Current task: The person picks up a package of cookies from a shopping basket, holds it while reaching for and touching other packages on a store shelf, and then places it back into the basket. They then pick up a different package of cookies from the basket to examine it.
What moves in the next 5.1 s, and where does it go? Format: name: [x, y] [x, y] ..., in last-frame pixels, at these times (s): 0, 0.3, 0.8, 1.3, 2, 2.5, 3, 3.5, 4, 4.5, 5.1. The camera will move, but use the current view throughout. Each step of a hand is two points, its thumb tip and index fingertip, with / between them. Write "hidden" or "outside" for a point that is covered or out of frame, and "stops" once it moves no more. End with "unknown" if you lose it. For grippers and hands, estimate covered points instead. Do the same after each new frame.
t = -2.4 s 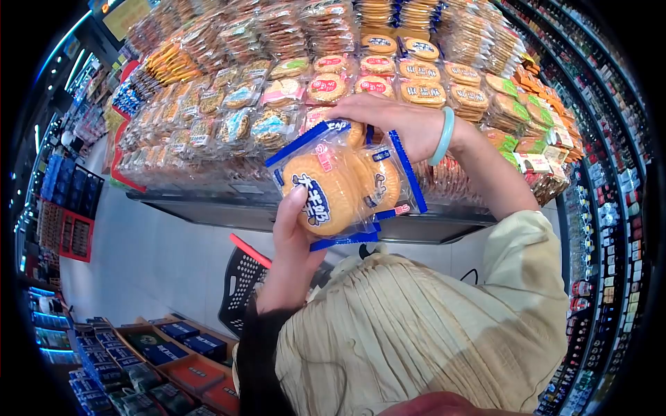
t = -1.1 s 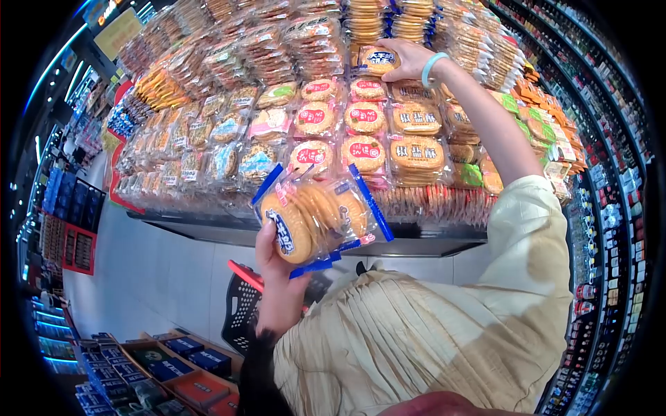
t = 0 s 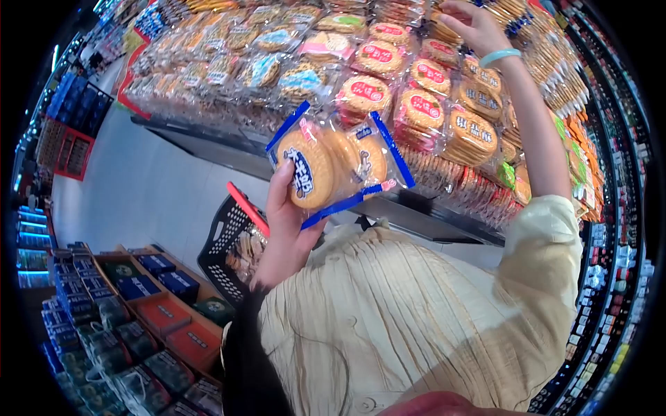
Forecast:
stack of blue-edged milk cookie packets: [312, 170] [300, 164] [289, 180] [307, 208] [313, 149] [351, 153] [313, 169] [322, 178] [319, 176] [292, 177] [279, 180]
blue-edged milk cookie packet: [366, 161] [355, 141] [350, 123] [382, 162] [368, 116] [438, 64] [490, 45] [488, 45] [488, 44] [491, 49] [491, 49]
blue-edged milk cookie packet: hidden hidden hidden hidden hidden hidden hidden hidden hidden [296, 172] [282, 174]
left hand: [281, 158]/[315, 137] [268, 161]/[301, 133] [256, 178]/[287, 144] [266, 205]/[307, 166] [271, 143]/[309, 111] [302, 137]/[349, 111] [277, 162]/[309, 135] [286, 169]/[319, 146] [289, 170]/[316, 150] [276, 172]/[298, 147] [272, 183]/[287, 156]
right hand: [442, 21]/[439, 7] [370, 110]/[373, 101] [366, 115]/[354, 103] [384, 143]/[359, 119] [381, 152]/[384, 72] [432, 95]/[442, 32] [496, 61]/[489, 28] [485, 50]/[483, 30] [492, 48]/[488, 33] [325, 199]/[291, 129] [307, 222]/[282, 139]

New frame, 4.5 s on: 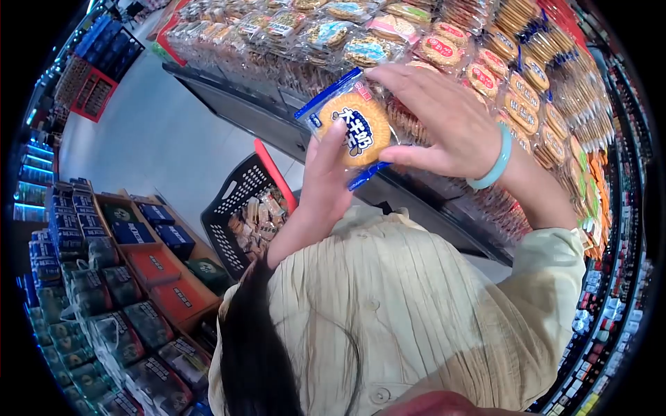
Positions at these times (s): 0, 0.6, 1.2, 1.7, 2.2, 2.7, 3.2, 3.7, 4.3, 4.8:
stack of blue-edged milk cookie packets: [351, 130] [337, 129] [362, 138] [371, 136] [363, 130] [366, 130] [360, 125] [371, 130] [384, 132] [381, 132]
blue-edged milk cookie packet: [353, 128] [338, 124] [399, 98] [520, 50] [507, 39] stops
blue-edged milk cookie packet: hidden hidden hidden hidden hidden hidden [364, 123] [393, 123] [544, 61] [540, 63]
left hand: [339, 118]/[360, 105] [333, 128]/[347, 110] [325, 129]/[361, 108] [352, 129]/[371, 116] [346, 129]/[362, 112] [346, 127]/[367, 112] [334, 122]/[364, 101] [345, 130]/[374, 114] [340, 129]/[364, 109] [351, 133]/[360, 111]
right hand: [391, 151]/[380, 75] [359, 174]/[359, 87] [429, 137]/[408, 61] [529, 70]/[526, 38] [514, 53]/[505, 26] [512, 42]/[509, 25] [398, 143]/[394, 73] [391, 152]/[387, 82] [541, 75]/[542, 40] [542, 82]/[536, 50]

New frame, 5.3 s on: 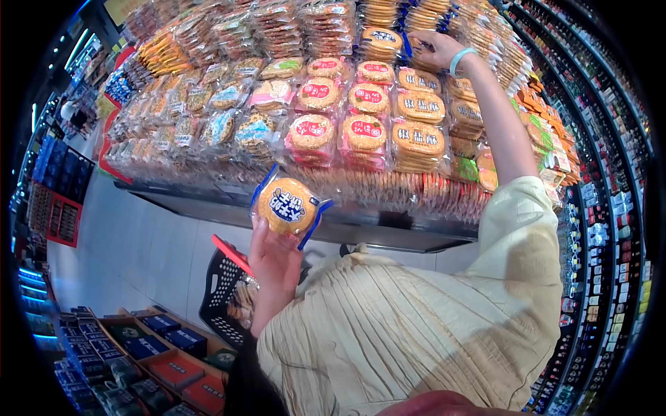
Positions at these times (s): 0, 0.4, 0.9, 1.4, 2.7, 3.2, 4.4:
stack of blue-edged milk cookie packets: [287, 205] [291, 200] [274, 193] [292, 237] [386, 37] [381, 34] hidden
left hand: [261, 219]/[267, 196] [254, 218]/[270, 191] [245, 216]/[257, 185] [274, 222]/[279, 196] [278, 204]/[292, 184] [278, 203]/[292, 190] [238, 265]/[245, 256]
right hand: [424, 55]/[411, 32] [420, 54]/[412, 33] [292, 199]/[267, 148] [306, 243]/[248, 205] [385, 48]/[395, 19] [379, 43]/[381, 22] [246, 271]/[220, 252]

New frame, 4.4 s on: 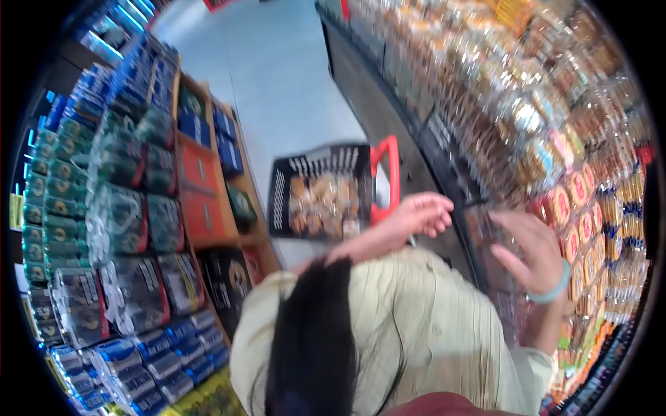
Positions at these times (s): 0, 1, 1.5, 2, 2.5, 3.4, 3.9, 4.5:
black shopping basket with red handle: [323, 193] [313, 190] [312, 184] [314, 184] [316, 189] [329, 186] stops
clear seed snack packet with black lettering: hidden [331, 211] [331, 211] [330, 210] [321, 204] [358, 179] [424, 148] [439, 191]
left hand: [441, 208]/[450, 208] [318, 217]/[317, 220] [324, 206]/[316, 198] [324, 209]/[319, 200] [309, 200]/[312, 198] [342, 173]/[356, 161] [420, 156]/[422, 136] [445, 188]/[461, 148]
right hand: [500, 251]/[502, 216] [386, 175]/[392, 173] [391, 177]/[398, 176] [393, 178]/[399, 178] [391, 176]/[396, 176] [378, 156]/[382, 147] [442, 144]/[440, 142] [454, 232]/[465, 161]

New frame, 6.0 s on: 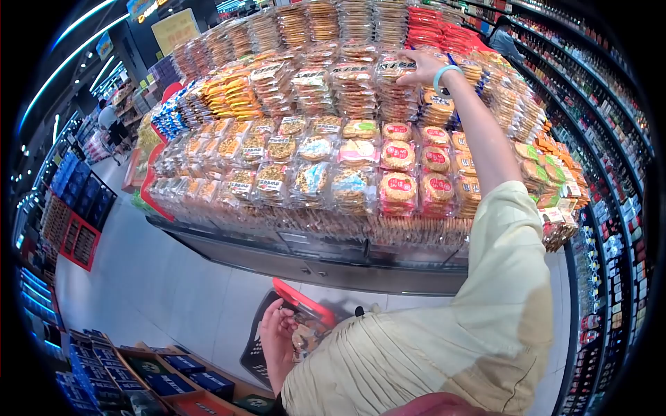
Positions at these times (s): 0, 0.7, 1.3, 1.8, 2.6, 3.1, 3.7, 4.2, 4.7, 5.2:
black shopping basket with red handle: [283, 335] [283, 335] [283, 335] [283, 335] [292, 353] [289, 349] stops
stack of blue-edged milk cookie packets: hidden hidden hidden [317, 346] [317, 346] [317, 346] [315, 345] [325, 347] [303, 360] [313, 357]
left hand: [277, 311]/[280, 301] [282, 316]/[285, 307] [284, 323]/[285, 315] [308, 340]/[307, 335] [312, 371]/[311, 373] [304, 348]/[297, 342] [309, 345]/[306, 339] [321, 352]/[319, 347] [291, 360]/[293, 358] [293, 369]/[300, 353]
right hand: [399, 83]/[399, 53] [393, 80]/[389, 59] [395, 74]/[398, 51] [300, 297]/[281, 284] [292, 300]/[296, 297] [296, 296]/[301, 296] stops

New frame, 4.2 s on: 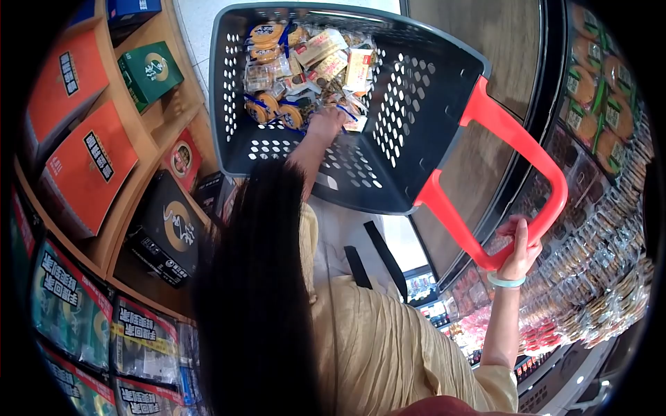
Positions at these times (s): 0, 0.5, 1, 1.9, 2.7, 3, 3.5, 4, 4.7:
stack of blue-edged milk cookie packets: [335, 114] [316, 126] [393, 242] [476, 333] [485, 352] [480, 347] [474, 354] [488, 357] [484, 344]
blue-edged milk cookie packet: hidden hidden hidden [479, 355] [486, 370] [484, 364] [478, 372] [493, 385] [552, 351]
left hand: [331, 124]/[338, 114] [319, 129]/[318, 114] [381, 277]/[403, 235] [479, 369]/[490, 341] [492, 370]/[500, 352] [482, 369]/[492, 347] [483, 368]/[490, 349] [505, 363]/[502, 339] [492, 365]/[492, 350]
right hand: [524, 221]/[514, 217] [524, 220]/[515, 217] [524, 218]/[515, 219] [496, 374]/[527, 364] [471, 375]/[502, 377] [469, 371]/[504, 368] [468, 382]/[496, 383] [478, 383]/[502, 388] [547, 350]/[559, 353]

